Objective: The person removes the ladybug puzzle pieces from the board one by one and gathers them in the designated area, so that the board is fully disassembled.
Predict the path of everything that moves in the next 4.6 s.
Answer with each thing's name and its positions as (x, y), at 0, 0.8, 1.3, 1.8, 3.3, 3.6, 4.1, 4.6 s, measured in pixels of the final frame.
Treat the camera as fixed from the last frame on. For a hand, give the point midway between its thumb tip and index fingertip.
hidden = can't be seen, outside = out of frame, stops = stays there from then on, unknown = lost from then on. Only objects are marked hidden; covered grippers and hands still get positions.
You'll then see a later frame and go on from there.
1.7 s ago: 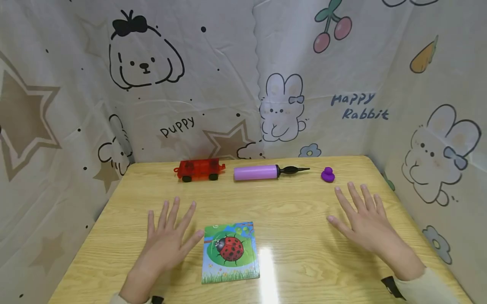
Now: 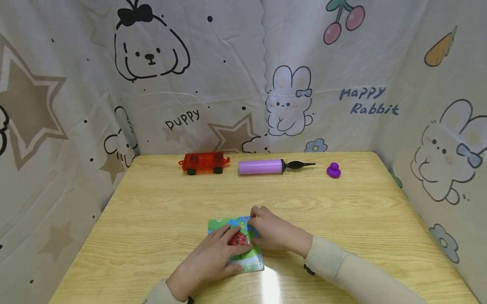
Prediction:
blue and green corner puzzle piece: (246, 226) (245, 225) (247, 223) (266, 220) (340, 209) (338, 208) (336, 204) (340, 210)
right hand: (250, 232) (248, 228) (246, 222) (266, 214) (337, 206) (336, 208) (330, 205) (285, 213)

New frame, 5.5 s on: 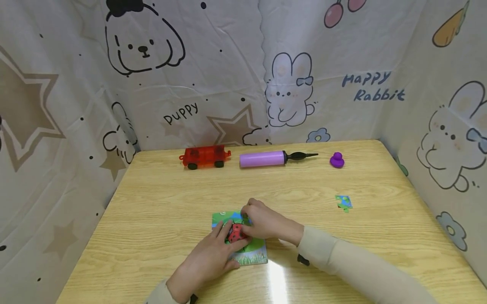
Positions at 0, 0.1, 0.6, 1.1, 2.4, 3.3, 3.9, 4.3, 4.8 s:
blue, green and red edge puzzle piece: (237, 219) (237, 218) (234, 219) (235, 218) (235, 218) (269, 206) (309, 202) (318, 201) (318, 201)
left hand: (245, 251) (245, 250) (244, 250) (245, 252) (245, 250) (245, 248) (245, 249) (245, 248) (238, 244)
right hand: (242, 221) (241, 221) (239, 228) (239, 221) (239, 218) (270, 203) (307, 197) (317, 198) (316, 199)

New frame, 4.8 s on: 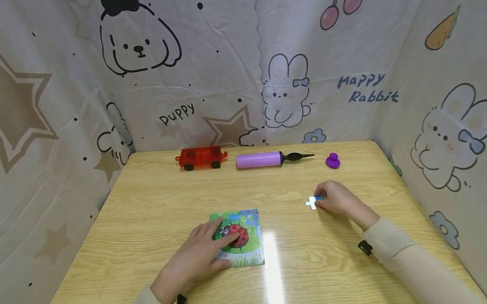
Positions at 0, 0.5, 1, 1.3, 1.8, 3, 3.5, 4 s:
left hand: (235, 245) (229, 248) (223, 242) (226, 244) (228, 250) (225, 258) stops
right hand: (312, 199) (310, 199) (279, 201) (255, 207) (232, 222) (222, 226) (220, 224) (222, 219)

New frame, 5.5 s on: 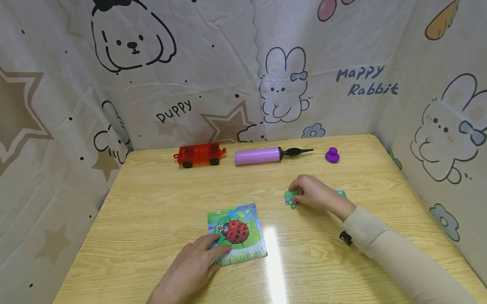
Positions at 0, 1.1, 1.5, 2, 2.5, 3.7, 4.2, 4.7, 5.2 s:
red and light green edge puzzle piece: (249, 230) (249, 230) (249, 230) (248, 230) (246, 230) (245, 230) (246, 229) (257, 225) (303, 215)
left hand: (225, 253) (228, 250) (230, 248) (234, 249) stops
right hand: (289, 194) (265, 203) (249, 227) (247, 233) (246, 231) (245, 229) (247, 229) (254, 222) (300, 210)

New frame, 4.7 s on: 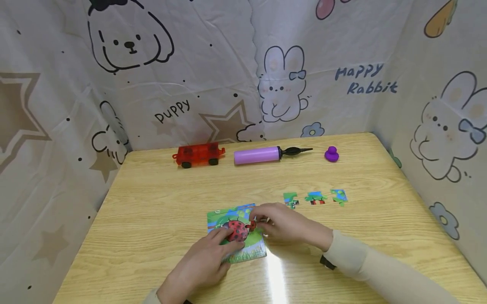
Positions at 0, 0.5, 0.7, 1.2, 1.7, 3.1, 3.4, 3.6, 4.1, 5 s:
red and light green edge puzzle piece: (256, 225) (303, 215) (324, 215) (349, 219) (345, 219) hidden (345, 217) stops
left hand: (236, 249) (237, 249) (237, 249) (237, 250) (236, 250) (220, 242) (219, 244) (219, 245) (220, 246) (221, 249)
right hand: (253, 222) (299, 210) (319, 210) (344, 214) (342, 217) (289, 204) (267, 207) (250, 213) (232, 232) (232, 231)

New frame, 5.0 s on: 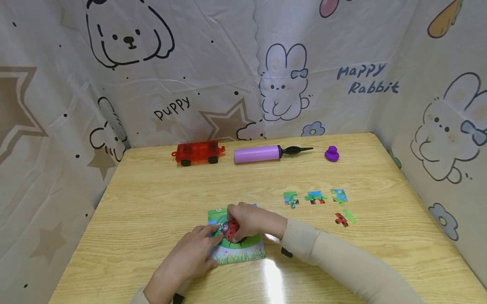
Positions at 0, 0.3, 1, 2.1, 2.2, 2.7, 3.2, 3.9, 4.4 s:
red black-spotted center puzzle piece: (233, 230) (233, 230) (235, 229) (234, 230) (237, 230) (268, 225) (303, 222) (317, 219) (316, 218)
right hand: (232, 230) (232, 229) (232, 227) (231, 232) (233, 228) (264, 220) (299, 215) (310, 214) (310, 216)

